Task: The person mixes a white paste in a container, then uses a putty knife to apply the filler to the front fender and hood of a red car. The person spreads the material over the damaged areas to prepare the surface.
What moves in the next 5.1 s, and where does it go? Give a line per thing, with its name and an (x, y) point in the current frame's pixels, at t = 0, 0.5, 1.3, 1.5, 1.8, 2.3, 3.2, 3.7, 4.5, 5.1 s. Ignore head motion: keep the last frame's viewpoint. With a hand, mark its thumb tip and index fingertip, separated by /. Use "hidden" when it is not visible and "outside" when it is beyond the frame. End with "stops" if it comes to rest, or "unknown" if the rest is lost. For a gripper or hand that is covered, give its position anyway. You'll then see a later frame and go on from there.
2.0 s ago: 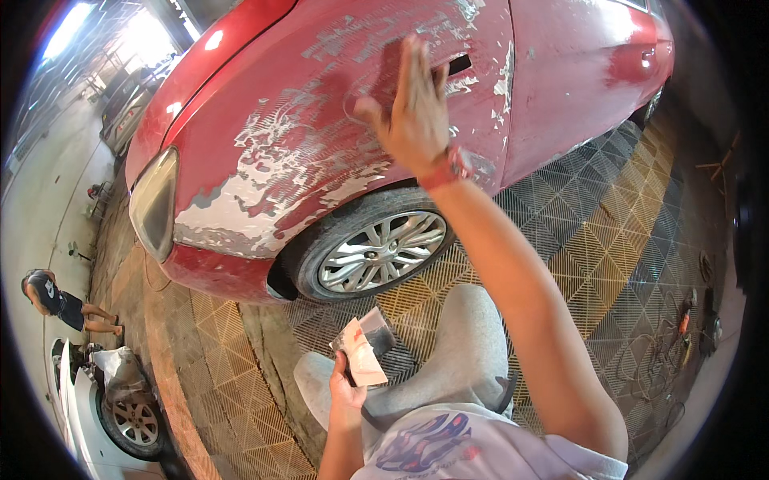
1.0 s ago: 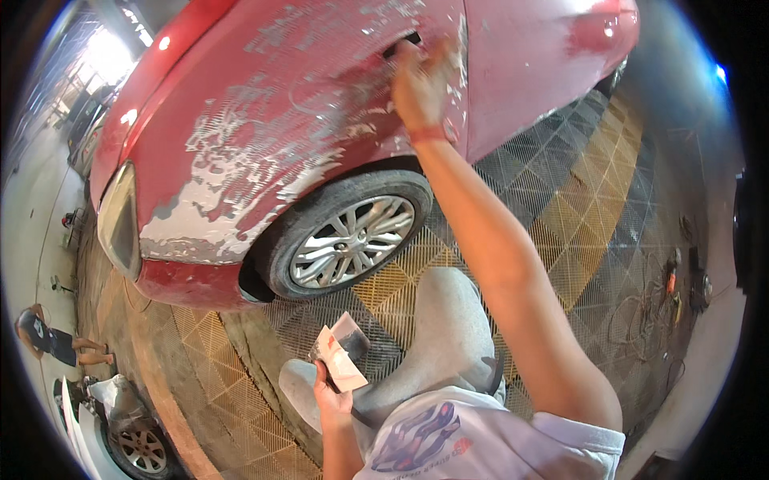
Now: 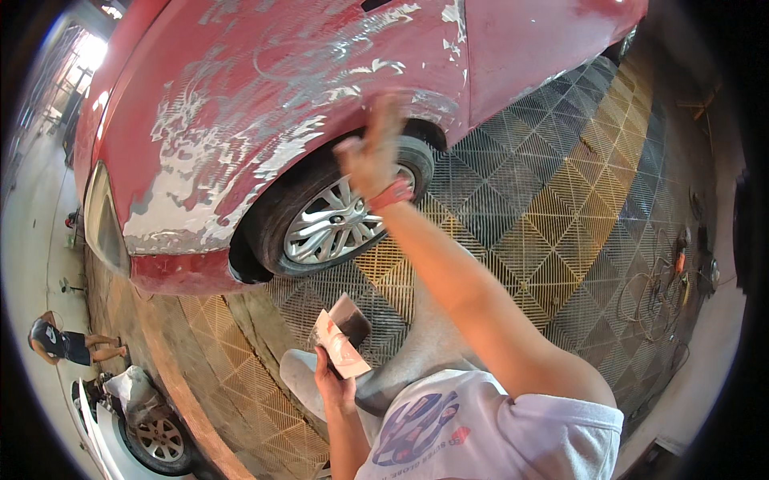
wide metal putty knife with red hardener smear: (340, 347) (335, 335) (332, 300) (332, 302) (324, 296) (317, 301) (330, 298) (346, 305) (325, 291) (341, 289)
metal putty knife with black grip: (351, 319) (343, 302) (346, 284) (364, 299) (336, 325) (361, 295) (358, 276) (360, 249) (346, 304) (381, 279)
left hand: (314, 349)/(329, 335) (308, 339)/(323, 320) (308, 302)/(313, 281) (304, 311)/(305, 294) (300, 301)/(306, 285) (295, 309)/(298, 292) (305, 302)/(309, 285) (313, 298)/(320, 281) (306, 299)/(311, 283) (313, 292)/(317, 278)
right hand: (334, 140)/(379, 95) (365, 251)/(383, 201) (369, 299)/(333, 305) (391, 328)/(360, 342) (372, 333)/(312, 336) (396, 305)/(351, 297) (387, 290)/(347, 279) (365, 293)/(328, 289) (374, 319)/(333, 303) (385, 322)/(355, 318)

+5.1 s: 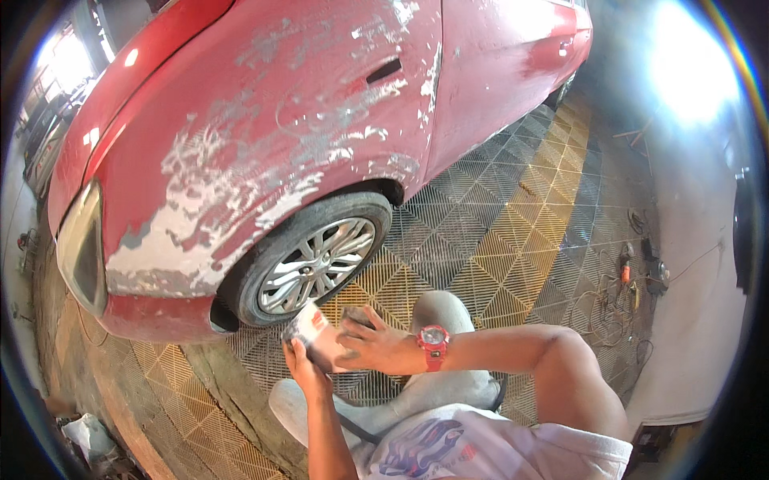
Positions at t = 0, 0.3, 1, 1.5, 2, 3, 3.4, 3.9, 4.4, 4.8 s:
wide metal putty knife with red hardener smear: (316, 335) (302, 310) (389, 6) (425, 20) (473, 25) (463, 31) (428, 13) (374, 14) outside (393, 12)
metal putty knife with black grip: (357, 322) (329, 326) outside (568, 56) (513, 25) (517, 25) (492, 25) (449, 41) outside (557, 11)
left hand: (290, 339)/(291, 326) (284, 319)/(309, 303) outside/(297, 29) outside/(374, 7) outside/(429, 11) outside/(428, 23) outside/(393, 9) outside/(340, 12) outside outside/(354, 9)
right hand: (364, 360)/(337, 360) (370, 377)/(296, 358) unknown

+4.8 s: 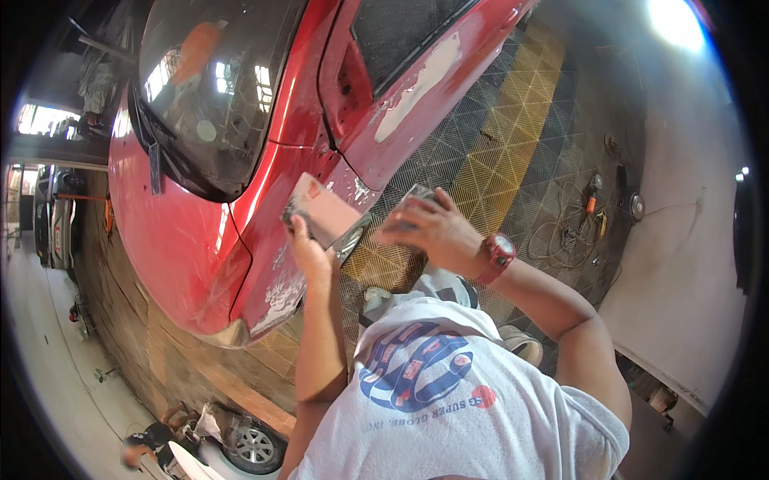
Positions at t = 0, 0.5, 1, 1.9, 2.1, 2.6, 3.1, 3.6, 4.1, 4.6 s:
wide metal putty knife with red hardener smear: (321, 211) (352, 262) (358, 257) (324, 282) (317, 294) (342, 246) (330, 219) (378, 201) (349, 250) (350, 263)
metal putty knife with black grip: (413, 206) (433, 76) (441, 65) (366, 154) (353, 168) (372, 207) (363, 260) (428, 169) (460, 71) (455, 59)
left hand: (292, 215)/(299, 207) (330, 258)/(332, 247) (333, 253)/(334, 243) (304, 281)/(308, 270) (295, 294)/(300, 282) (311, 243)/(309, 234) (305, 225)/(313, 214) (362, 191)/(358, 185) (327, 244)/(321, 234) (328, 258)/(323, 250)
right hand: (424, 243)/(382, 239) (426, 88)/(434, 65) (442, 82)/(443, 55) (357, 176)/(361, 139) (342, 186)/(349, 152) (396, 223)/(357, 202) (383, 292)/(332, 307) (427, 204)/(389, 182) (458, 84)/(458, 61) (453, 80)/(454, 53)

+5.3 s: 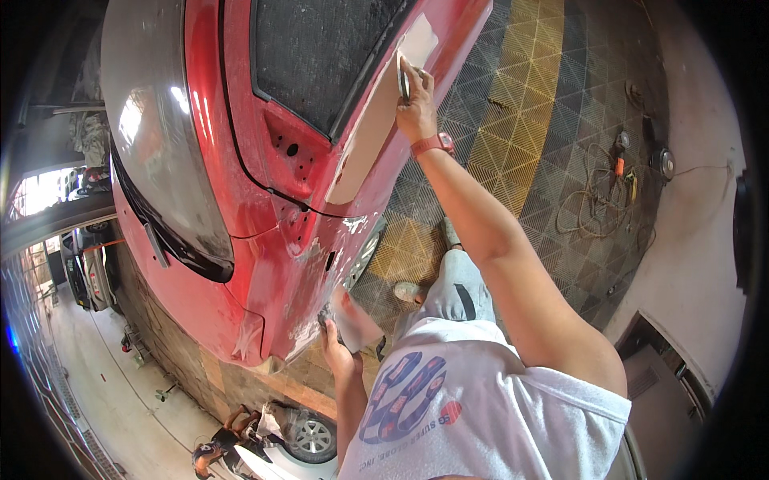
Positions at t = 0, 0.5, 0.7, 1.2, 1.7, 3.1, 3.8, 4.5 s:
wide metal putty knife with red hardener smear: (350, 320) (345, 331) (343, 336) (339, 347) (338, 353) (351, 291) (330, 310) (360, 320)
metal putty knife with black grip: (404, 78) (380, 124) (373, 140) (359, 170) (349, 197) (386, 296) (447, 163) (426, 69)
left hand: (326, 322)/(326, 309) (321, 334)/(322, 321) (320, 339)/(320, 326) (317, 350)/(318, 338) (317, 357)/(319, 345) (323, 297)/(328, 280) (309, 314)/(315, 300) (336, 319)/(345, 307)
right hand: (404, 100)/(402, 61) (380, 145)/(376, 107) (374, 159)/(370, 123) (357, 192)/(353, 156) (346, 218)/(340, 184) (409, 307)/(368, 315) (441, 185)/(428, 157) (423, 85)/(420, 51)

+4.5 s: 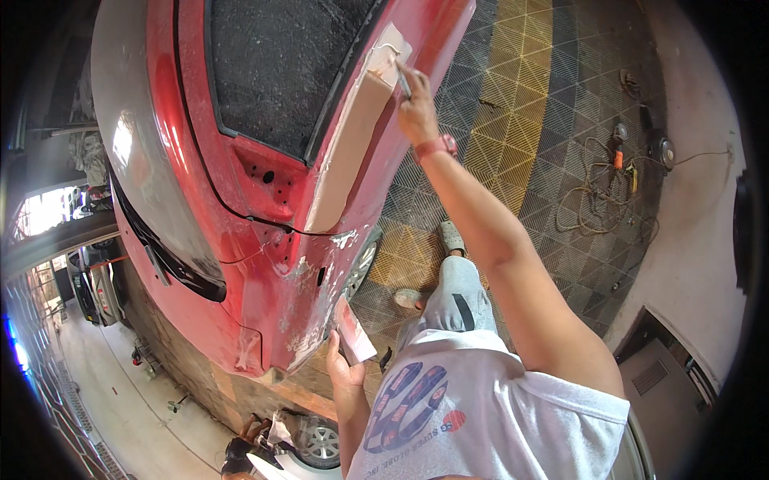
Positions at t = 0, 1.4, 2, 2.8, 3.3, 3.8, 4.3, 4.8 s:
metal putty knife with black grip: (402, 79) (399, 50) (384, 83) (402, 79) (392, 62) (401, 46) (385, 71) (375, 97)
right hand: (401, 95)/(395, 61) (402, 73)/(397, 35) (386, 102)/(380, 67) (401, 99)/(398, 63) (394, 80)/(393, 43) (400, 66)/(400, 31) (389, 93)/(384, 53) (376, 120)/(372, 82)

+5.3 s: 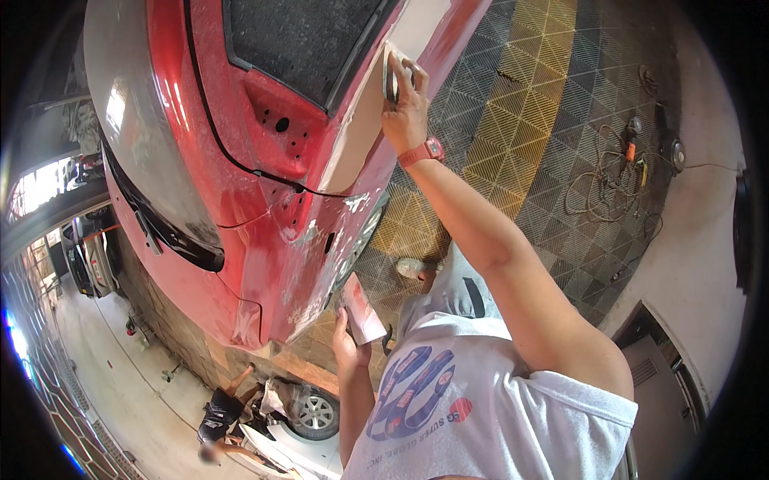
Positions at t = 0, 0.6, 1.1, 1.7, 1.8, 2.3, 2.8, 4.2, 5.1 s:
wide metal putty knife with red hardener smear: (361, 310) (359, 315) (358, 322) (356, 331) (356, 332) (354, 338) (353, 345) (388, 312) (375, 317)
metal putty knife with black grip: (393, 76) (379, 107) (369, 131) (356, 158) (355, 163) (346, 183) (340, 201) (464, 9) (384, 136)
left hand: (339, 309)/(348, 296) (337, 316)/(347, 303) (338, 322)/(348, 309) (336, 331)/(347, 319) (336, 333)/(347, 320) (335, 340)/(345, 327) (334, 347)/(342, 333) (367, 309)/(377, 295) (355, 315)/(363, 305)
right hand: (390, 97)/(391, 56) (375, 129)/(374, 90) (364, 152)/(361, 115) (354, 181)/(346, 146) (353, 186)/(344, 150) (345, 203)/(337, 170) (339, 222)/(328, 190) (471, 18)/outside (385, 157)/(373, 130)

